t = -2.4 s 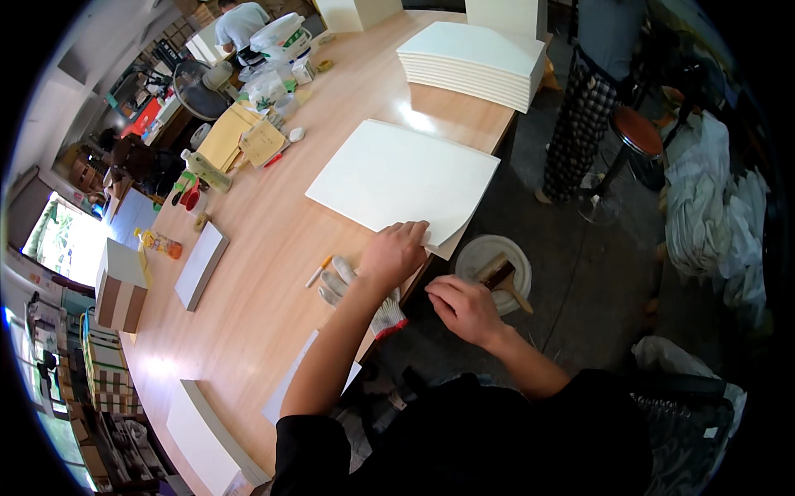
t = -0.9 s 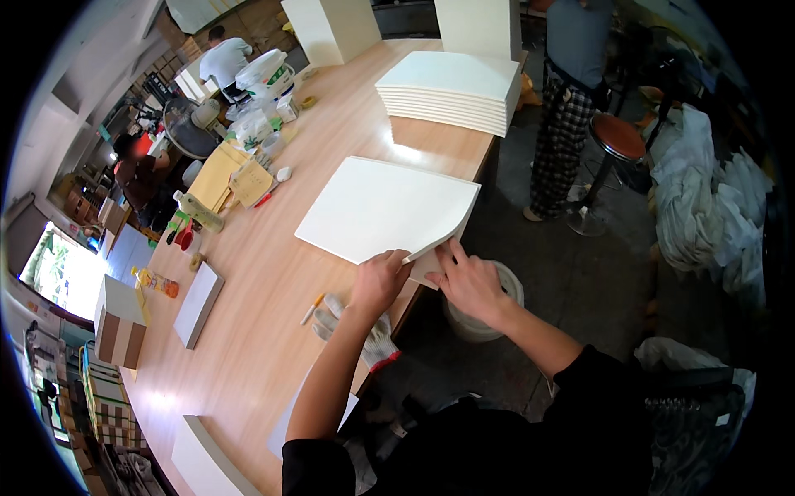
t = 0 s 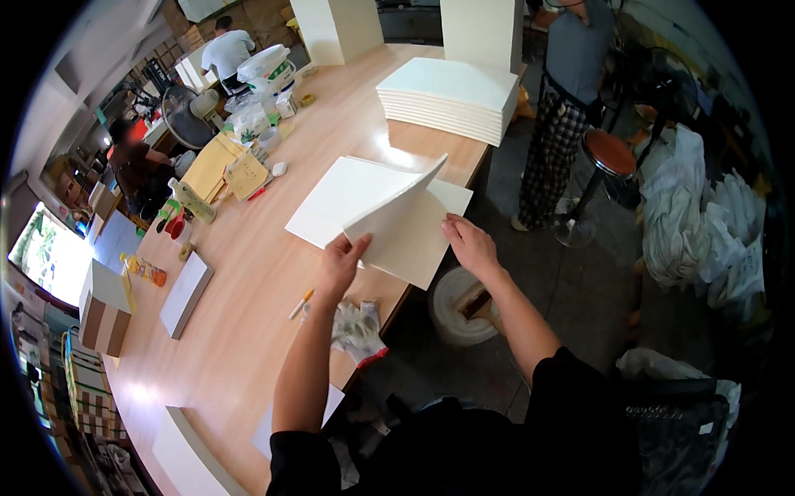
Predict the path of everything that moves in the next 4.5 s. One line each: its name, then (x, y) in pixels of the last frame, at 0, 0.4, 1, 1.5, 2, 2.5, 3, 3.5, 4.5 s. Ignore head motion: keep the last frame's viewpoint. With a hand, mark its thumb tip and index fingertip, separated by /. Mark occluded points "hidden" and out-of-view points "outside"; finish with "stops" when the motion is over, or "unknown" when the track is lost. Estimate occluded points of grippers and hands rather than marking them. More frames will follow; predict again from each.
cream paper pad: (400, 223) (348, 242) (253, 361) (250, 364) (246, 371) (249, 370) (249, 369) (250, 369) (238, 368)
brown printed binding strip with white back: (273, 424) (273, 424) (273, 424) (273, 424) (273, 424) (273, 424) (273, 424) (273, 424) (263, 446)
left hand: (367, 236)/(369, 235) (278, 239)/(283, 233) (226, 401)/(237, 398) (238, 409)/(245, 418) (287, 458)/(266, 447) (286, 460)/(262, 447) (285, 460)/(261, 446) (286, 461)/(260, 446) (289, 459)/(283, 454)
right hand: (446, 225)/(447, 222) (430, 234)/(396, 260) (304, 338)/(295, 335) (304, 335)/(303, 328) (311, 346)/(313, 343) (314, 357)/(312, 349) (313, 359)/(313, 351) (315, 358)/(311, 349) (357, 377)/(344, 377)

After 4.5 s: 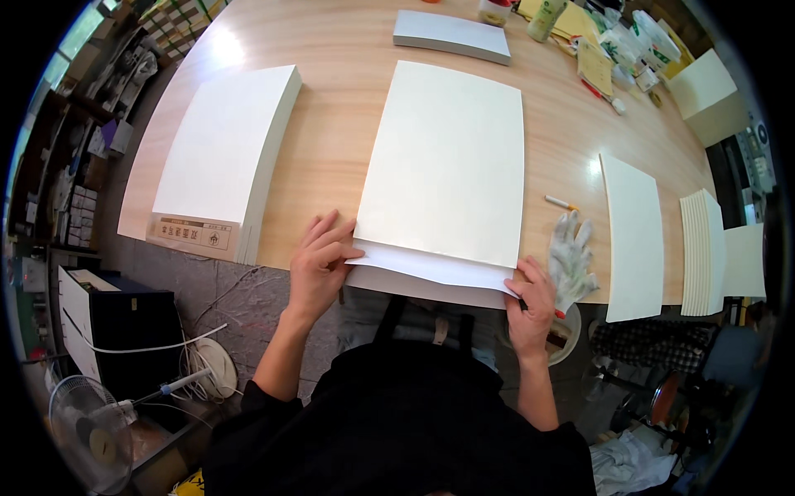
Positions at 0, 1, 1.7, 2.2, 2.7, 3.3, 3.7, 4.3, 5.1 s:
cream paper pad: (447, 159) (447, 159) (447, 159) (447, 159) (447, 159) (464, 132) (323, 104) (228, 142) (219, 142)
cream paper pad: (634, 238) (634, 238) (634, 238) (634, 238) (634, 238) (634, 238) (634, 238) (634, 238) (644, 251)
brown printed binding strip with white back: (432, 267) (445, 236) (445, 232) (426, 240) (439, 232) (465, 202) (290, 187) (209, 228) (190, 231)
white work glove with red cuff: (570, 263) (570, 263) (568, 249) (476, 241) (502, 251) (566, 266) (575, 276) stops
left hand: (350, 259)/(358, 251) (400, 224)/(380, 214) (431, 217)/(489, 225) (437, 219)/(487, 225) (437, 215)/(490, 224) (423, 193)/(430, 190) (222, 178)/(231, 166) (175, 238)/(164, 216) (600, 292)/(620, 288)
right hand: (510, 293)/(511, 284) (498, 237)/(515, 244) (577, 241)/(582, 232) (464, 271)/(460, 257) (494, 278)/(495, 272) (581, 233)/(572, 226) (400, 129)/(387, 118) (255, 143)/(272, 145) (626, 324)/(606, 296)

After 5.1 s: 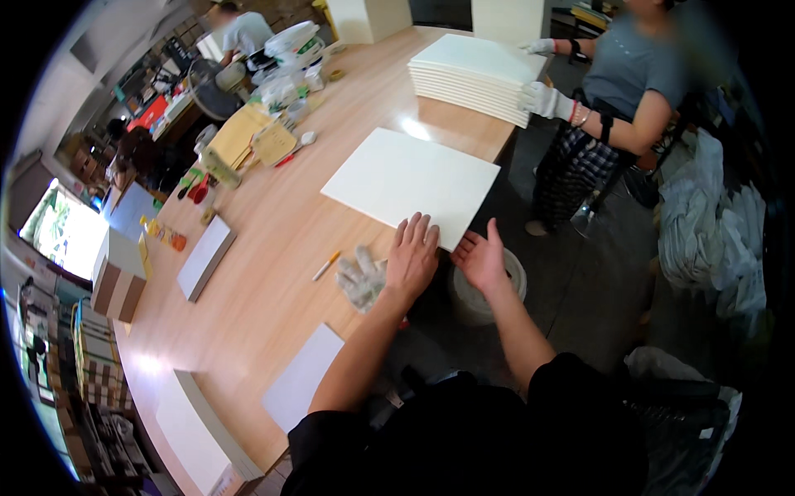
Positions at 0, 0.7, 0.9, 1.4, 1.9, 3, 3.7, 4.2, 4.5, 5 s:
cream paper pad: (412, 186) (329, 227) (253, 279) (263, 328) (260, 335) stops
brown printed binding strip with white back: (302, 376) (302, 376) (302, 376) (302, 376) (302, 376) (302, 376) (315, 390) (305, 374) (307, 373) (300, 379)
left hand: (431, 250)/(434, 228) (258, 253)/(254, 228) (206, 342)/(215, 330) (260, 382)/(267, 386) (264, 390)/(266, 395) (299, 423)/(266, 407) (320, 414)/(290, 380) (292, 390)/(281, 395) (296, 389)/(281, 391) (295, 409)/(277, 381)
right hand: (493, 217)/(458, 229) (416, 245)/(393, 236) (336, 270)/(319, 259) (324, 297)/(324, 294) (324, 302)/(326, 296) (339, 311)/(333, 301) (376, 373)/(328, 342) (333, 335)/(337, 325) (330, 335)/(337, 326) (353, 347)/(348, 344)

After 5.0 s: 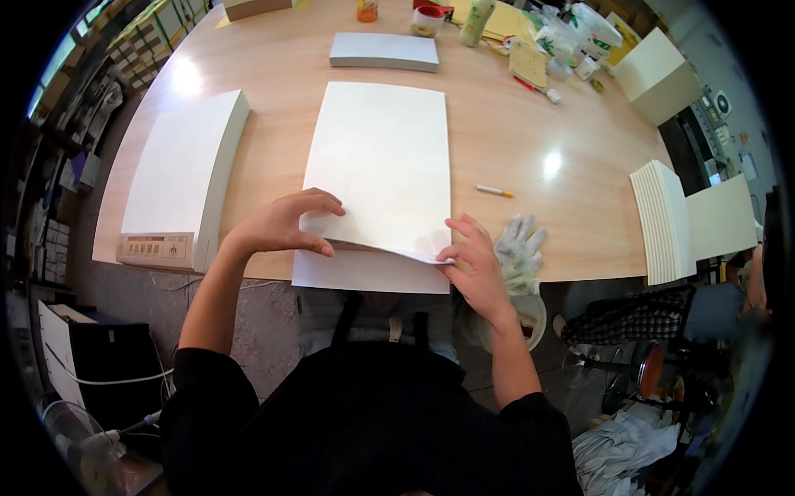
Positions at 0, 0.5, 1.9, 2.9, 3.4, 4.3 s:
brown printed binding strip with white back: (379, 242) (375, 271) (375, 270) (382, 239) (383, 235) (381, 231)
white work glove with red cuff: (518, 257) (518, 257) (518, 257) (518, 257) (503, 252) (468, 259)
left hand: (334, 258)/(340, 212) (303, 273)/(311, 254) (299, 277)/(307, 263) (342, 233)/(334, 214) (360, 232)/(434, 230) (357, 226)/(434, 220)
right hand: (441, 267)/(443, 261) (448, 283)/(444, 274) (450, 287)/(446, 277) (427, 233)/(443, 235) (503, 255)/(505, 244) (468, 261)/(467, 258)

